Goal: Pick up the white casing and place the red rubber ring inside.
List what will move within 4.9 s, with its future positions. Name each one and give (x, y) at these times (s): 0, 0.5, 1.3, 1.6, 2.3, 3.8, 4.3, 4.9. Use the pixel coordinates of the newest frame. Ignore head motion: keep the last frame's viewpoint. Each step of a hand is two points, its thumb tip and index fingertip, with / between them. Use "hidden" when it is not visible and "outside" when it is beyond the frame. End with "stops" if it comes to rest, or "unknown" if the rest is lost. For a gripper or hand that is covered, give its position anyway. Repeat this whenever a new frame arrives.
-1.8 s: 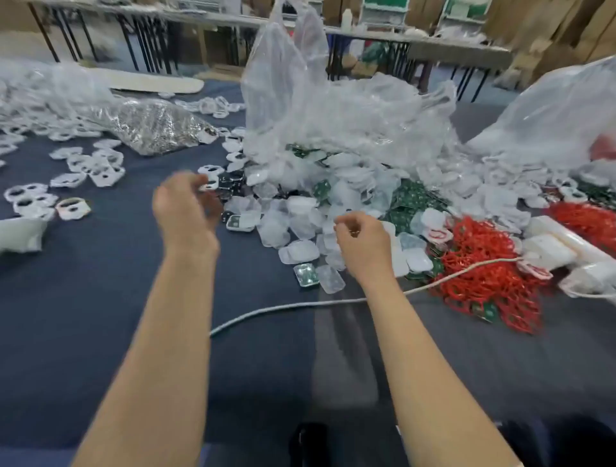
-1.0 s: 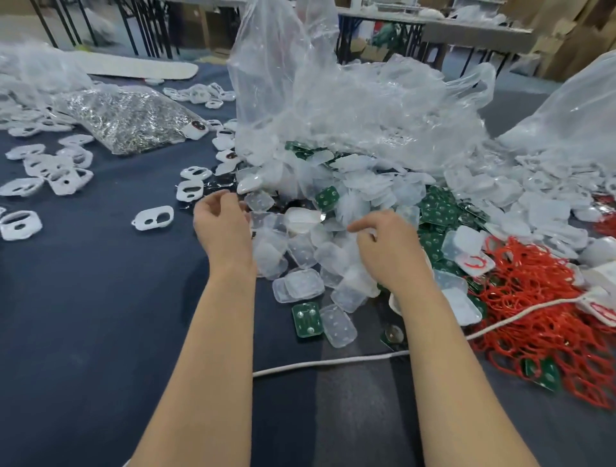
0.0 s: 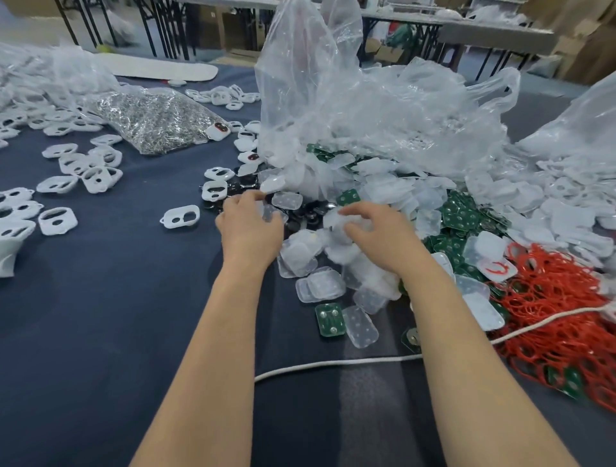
white casing with two holes: (180, 217) (180, 217) (180, 217) (180, 217) (180, 217) (235, 196) (352, 211) (212, 193)
translucent plastic cover: hidden hidden (399, 216) (354, 221) (394, 222) hidden hidden hidden
left hand: (270, 208)/(259, 192) (318, 242)/(314, 220) (358, 209)/(371, 224) (352, 223)/(369, 226) (348, 213)/(350, 212) (234, 197)/(227, 199) (340, 197)/(351, 202) (221, 196)/(213, 195)
right hand: (350, 220)/(338, 208) (445, 251)/(445, 226) (399, 210)/(396, 189) (379, 236)/(369, 222) (403, 222)/(404, 212) (386, 205)/(387, 197) (352, 217)/(352, 208) (291, 227)/(288, 214)

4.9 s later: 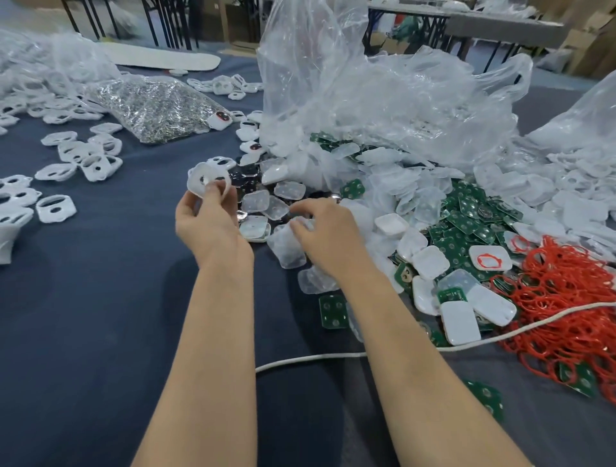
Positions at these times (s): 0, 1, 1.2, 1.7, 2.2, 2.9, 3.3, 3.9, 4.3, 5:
white casing with two holes: (209, 180) (415, 217) (401, 219) (382, 213) (389, 203) (395, 197) (381, 197) (405, 203) (403, 204) (393, 215)
red rubber ring: (490, 260) (472, 237) (453, 232) (445, 212) (394, 200) (395, 205) (416, 203) (397, 212) (393, 213) (403, 214)
left hand: (218, 183)/(210, 182) (403, 212)/(410, 211) (387, 220)/(399, 211) (370, 208)/(380, 207) (375, 203)/(393, 199) (380, 201)/(381, 195) (365, 203)/(372, 199) (379, 216)/(393, 203) (387, 209)/(388, 204) (393, 221)/(405, 214)
right hand: (290, 216)/(288, 204) (457, 240)/(465, 242) (449, 233)/(447, 240) (443, 211)/(440, 214) (394, 206)/(397, 194) (396, 203)/(400, 202) (411, 203)/(408, 196) (407, 208)/(401, 205) (400, 210)/(400, 208) (385, 208)/(394, 207)

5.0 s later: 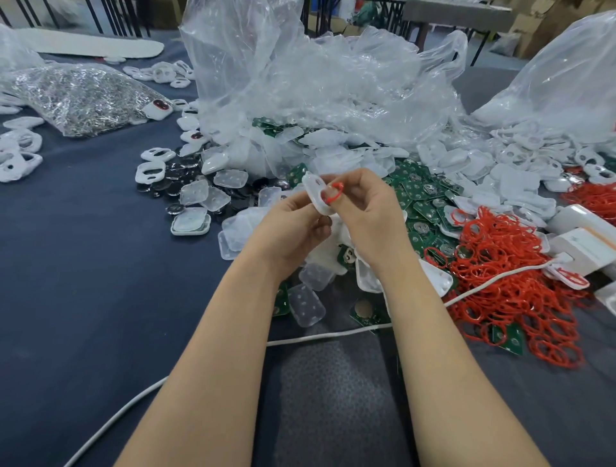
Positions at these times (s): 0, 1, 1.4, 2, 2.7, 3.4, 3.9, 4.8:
white casing with two holes: (319, 194) (325, 182) (324, 186) (322, 184) (335, 186) (327, 183) (328, 184) (333, 186)
red rubber ring: (333, 193) (353, 184) (332, 192) (329, 191) (338, 193) stops
left hand: (333, 203)/(342, 194) (318, 180)/(328, 172) (321, 176)/(331, 174) (327, 189)/(329, 179) (332, 192)/(342, 176) (320, 191)/(326, 180) (322, 191)/(330, 178) (326, 189)/(337, 178)
right hand: (321, 189)/(329, 187) (356, 181)/(353, 178) (345, 187)/(335, 183) (341, 188)/(332, 182) (349, 189)/(347, 190) (346, 185)/(349, 190) (343, 185)/(346, 195) (345, 183)/(336, 191)

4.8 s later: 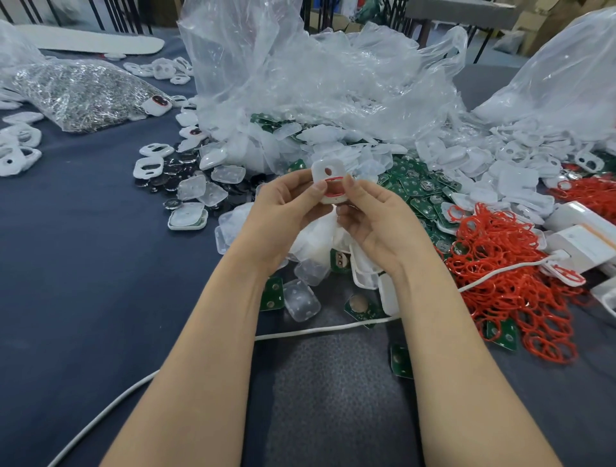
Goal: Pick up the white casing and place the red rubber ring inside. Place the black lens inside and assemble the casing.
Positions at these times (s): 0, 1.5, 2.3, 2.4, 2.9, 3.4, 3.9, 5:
white casing with two holes: (330, 181) (318, 177) (271, 167) (220, 154) (89, 152) (289, 172) (312, 182) (330, 190)
red rubber ring: (334, 187) hidden (280, 174) (254, 172) (104, 158) (296, 184) (314, 192) (336, 179)
black oval lens: hidden hidden hidden hidden hidden (320, 178) (336, 183) (346, 177)
left hand: (323, 184)/(334, 173) (320, 177)/(327, 177) (276, 171)/(278, 169) (230, 156)/(231, 152) (87, 157)/(99, 154) (286, 177)/(292, 176) (295, 181)/(315, 184) (306, 189)/(337, 167)
right hand: (342, 178)/(333, 185) (316, 191)/(313, 189) (322, 172)/(317, 167) (279, 172)/(270, 167) (168, 189)/(173, 190) (329, 175)/(316, 177) (342, 185)/(338, 178) (344, 183)/(353, 174)

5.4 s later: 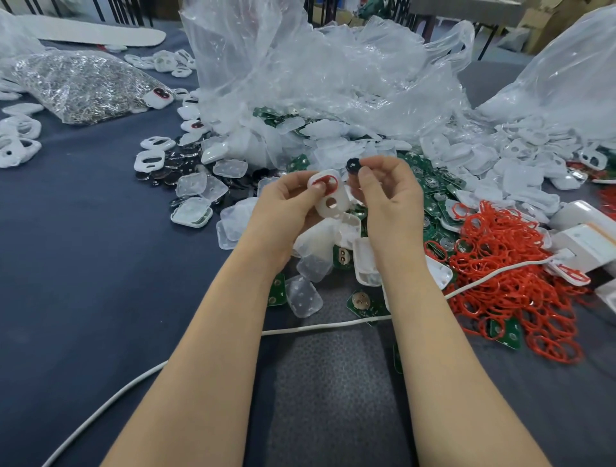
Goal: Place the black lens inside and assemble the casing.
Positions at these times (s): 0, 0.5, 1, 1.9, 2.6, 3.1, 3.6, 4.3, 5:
white casing with two holes: (327, 193) (321, 191) (324, 194) (333, 189) (333, 195) (337, 194) (340, 197) (341, 194) (324, 174)
red rubber ring: (325, 184) (322, 178) (322, 185) (330, 180) (331, 184) (334, 183) (338, 182) (338, 184) (332, 174)
black oval lens: (353, 166) (346, 175) (355, 176) (331, 179) (331, 184) (334, 183) (338, 181) (338, 184) (332, 174)
left hand: (325, 183)/(330, 177) (319, 174)/(324, 174) (313, 182)/(325, 177) (323, 179)/(334, 173) (323, 182)/(329, 185) (327, 181)/(335, 179) (324, 177)/(339, 177) (327, 176)/(333, 173) (326, 167)/(323, 170)
right hand: (361, 173)/(362, 164) (352, 184)/(348, 169) (357, 180)/(355, 153) (347, 170)/(338, 172) (338, 180)/(335, 178) (343, 179)/(337, 172) (346, 179)/(337, 173) (353, 175)/(336, 177) (358, 164)/(343, 180)

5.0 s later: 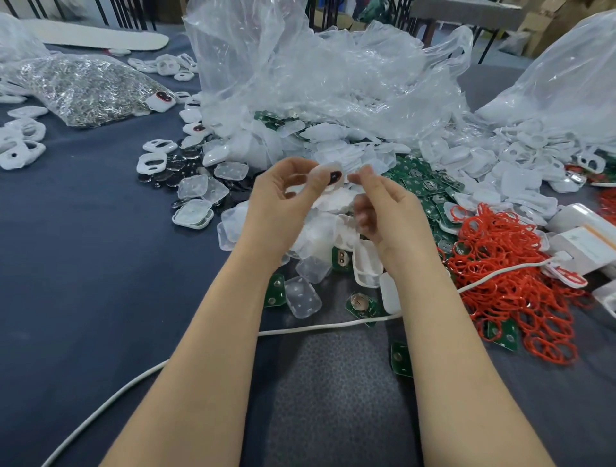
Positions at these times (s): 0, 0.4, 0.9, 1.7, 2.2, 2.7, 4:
white casing with two holes: (326, 177) (351, 191) (329, 189) (327, 192) (158, 148) (223, 125) (339, 128)
black oval lens: (334, 177) (349, 199) (327, 199) (320, 201) (170, 158) (233, 135) (344, 136)
left hand: (328, 170)/(326, 173) (340, 183)/(341, 167) (324, 200)/(322, 195) (328, 198)/(321, 199) (169, 156)/(167, 145) (222, 132)/(214, 116) (336, 131)/(325, 116)
right hand: (360, 167)/(345, 183) (356, 190)/(363, 168) (336, 195)/(336, 188) (333, 198)/(337, 196) (257, 163)/(248, 159) (298, 137)/(284, 131) (373, 108)/(369, 87)

